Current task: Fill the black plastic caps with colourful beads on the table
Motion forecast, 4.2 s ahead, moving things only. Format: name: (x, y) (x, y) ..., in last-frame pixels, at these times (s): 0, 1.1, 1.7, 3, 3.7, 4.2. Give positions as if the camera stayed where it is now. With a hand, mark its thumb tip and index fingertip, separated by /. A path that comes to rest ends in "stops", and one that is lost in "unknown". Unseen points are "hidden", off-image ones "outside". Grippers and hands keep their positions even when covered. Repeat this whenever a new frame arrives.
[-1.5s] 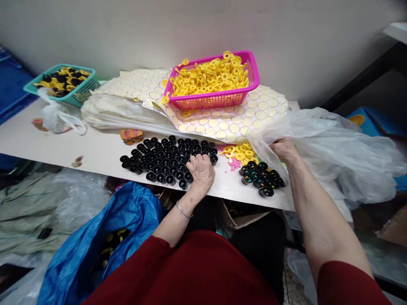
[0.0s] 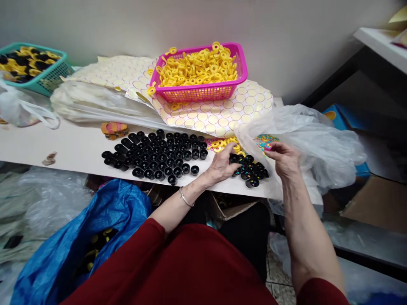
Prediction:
small pink scoop: (268, 150) (276, 153) (250, 180) (254, 205) (273, 169) (268, 148)
black plastic cap: (234, 158) (223, 167) (221, 167) (233, 161) stops
black plastic cap: hidden hidden (235, 172) (249, 193) (209, 195) (198, 198)
left hand: (240, 165)/(239, 146) (231, 171)/(227, 163) (227, 172)/(224, 163) (239, 176)/(243, 168) (221, 205)/(215, 193) (203, 206)/(205, 198)
right hand: (263, 149)/(268, 147) (270, 152)/(276, 152) (243, 180)/(243, 173) (242, 192)/(248, 191) (258, 161)/(263, 158) (213, 177)/(220, 171)

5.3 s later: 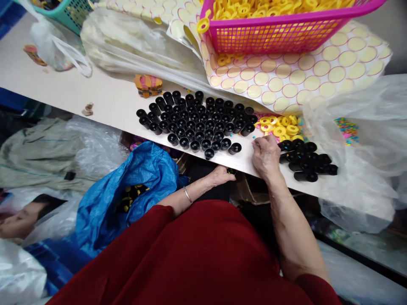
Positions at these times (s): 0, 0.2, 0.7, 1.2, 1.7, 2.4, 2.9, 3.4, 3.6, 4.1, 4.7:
small pink scoop: (345, 136) (345, 136) (345, 136) (345, 136) (337, 132) (331, 122) (331, 149) (316, 152) (338, 147) (363, 126) (363, 126)
black plastic cap: (230, 171) (231, 172) (229, 171) (238, 184) (280, 159) (301, 144) (309, 151) (298, 153) (293, 153) (268, 158) (273, 152)
left hand: (236, 178)/(238, 164) (237, 178)/(240, 165) (236, 177)/(240, 160) (243, 197)/(244, 189) (293, 172)/(291, 156) (321, 155)/(306, 141) (318, 162)/(323, 149) (306, 166)/(306, 152) (305, 165)/(301, 151) (270, 165)/(272, 156) (262, 162)/(268, 156)
right hand: (254, 143)/(252, 144) (256, 137)/(253, 141) (256, 131)/(253, 127) (261, 176)/(261, 175) (339, 131)/(336, 135) (323, 125)/(320, 123) (335, 149)/(323, 152) (320, 154)/(307, 150) (340, 145)/(330, 145) (292, 131)/(287, 139) (309, 168)/(301, 168)

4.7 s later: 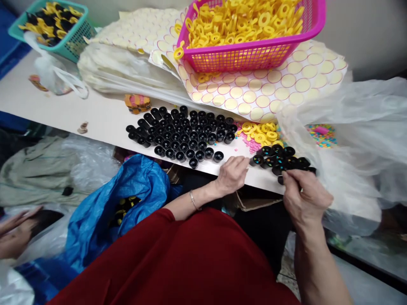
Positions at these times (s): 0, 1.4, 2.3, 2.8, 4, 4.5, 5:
small pink scoop: (321, 130) (318, 126) (317, 130) (316, 132) (307, 157) (320, 141) (324, 142)
black plastic cap: (218, 156) (234, 155) (241, 155) (248, 150) (256, 159) (248, 152) (251, 153)
left hand: (246, 168)/(251, 162) (228, 160)/(236, 155) (238, 160)/(242, 155) (251, 158)/(247, 147) (259, 166)/(262, 157) (244, 160)/(250, 151) (220, 142)/(219, 135)
right hand: (284, 172)/(278, 173) (311, 129)/(306, 128) (297, 134)/(291, 135) (304, 132)/(304, 129) (300, 154)/(296, 152) (320, 142)/(317, 140) (283, 125)/(288, 129)

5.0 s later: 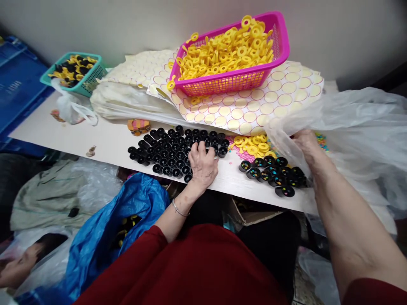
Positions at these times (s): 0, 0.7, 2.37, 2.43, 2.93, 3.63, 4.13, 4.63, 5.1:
small pink scoop: (312, 152) (310, 154) hidden (296, 138) (327, 151) (258, 163) (313, 142) (292, 136) (320, 150)
black plastic cap: hidden (249, 163) (238, 161) stops
black plastic cap: hidden hidden hidden hidden (231, 142) (248, 168) (228, 156) (241, 170) (243, 172)
left hand: (214, 157)/(213, 150) (251, 167)/(249, 161) (224, 145)/(227, 141) (225, 145)/(227, 140) (229, 145)/(232, 141) (249, 172)/(253, 159) (228, 159)/(230, 151) (241, 176)/(240, 158) (210, 169)/(209, 164)
right hand: (274, 136)/(280, 140) (297, 159)/(304, 152) unknown

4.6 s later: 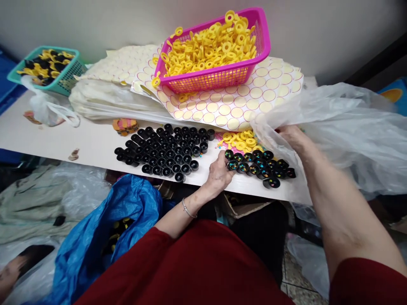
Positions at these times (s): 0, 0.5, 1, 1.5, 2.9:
small pink scoop: (278, 130) (302, 143) (246, 171) (228, 174) hidden
left hand: (232, 172)/(230, 154) (201, 167)/(201, 162) (213, 171)/(215, 161) (225, 177)/(225, 162) (232, 177)/(230, 166)
right hand: (267, 131)/(270, 131) (289, 146)/(302, 142) (242, 176)/(244, 168) (232, 176)/(225, 176) unknown

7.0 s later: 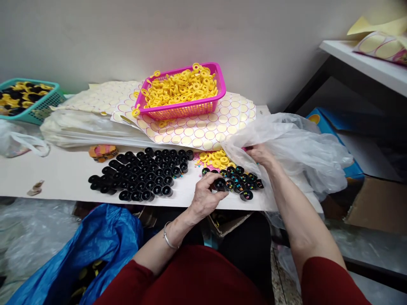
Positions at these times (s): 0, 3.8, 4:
left hand: (226, 192)/(225, 179) (215, 179)/(209, 171) (223, 179)/(218, 169)

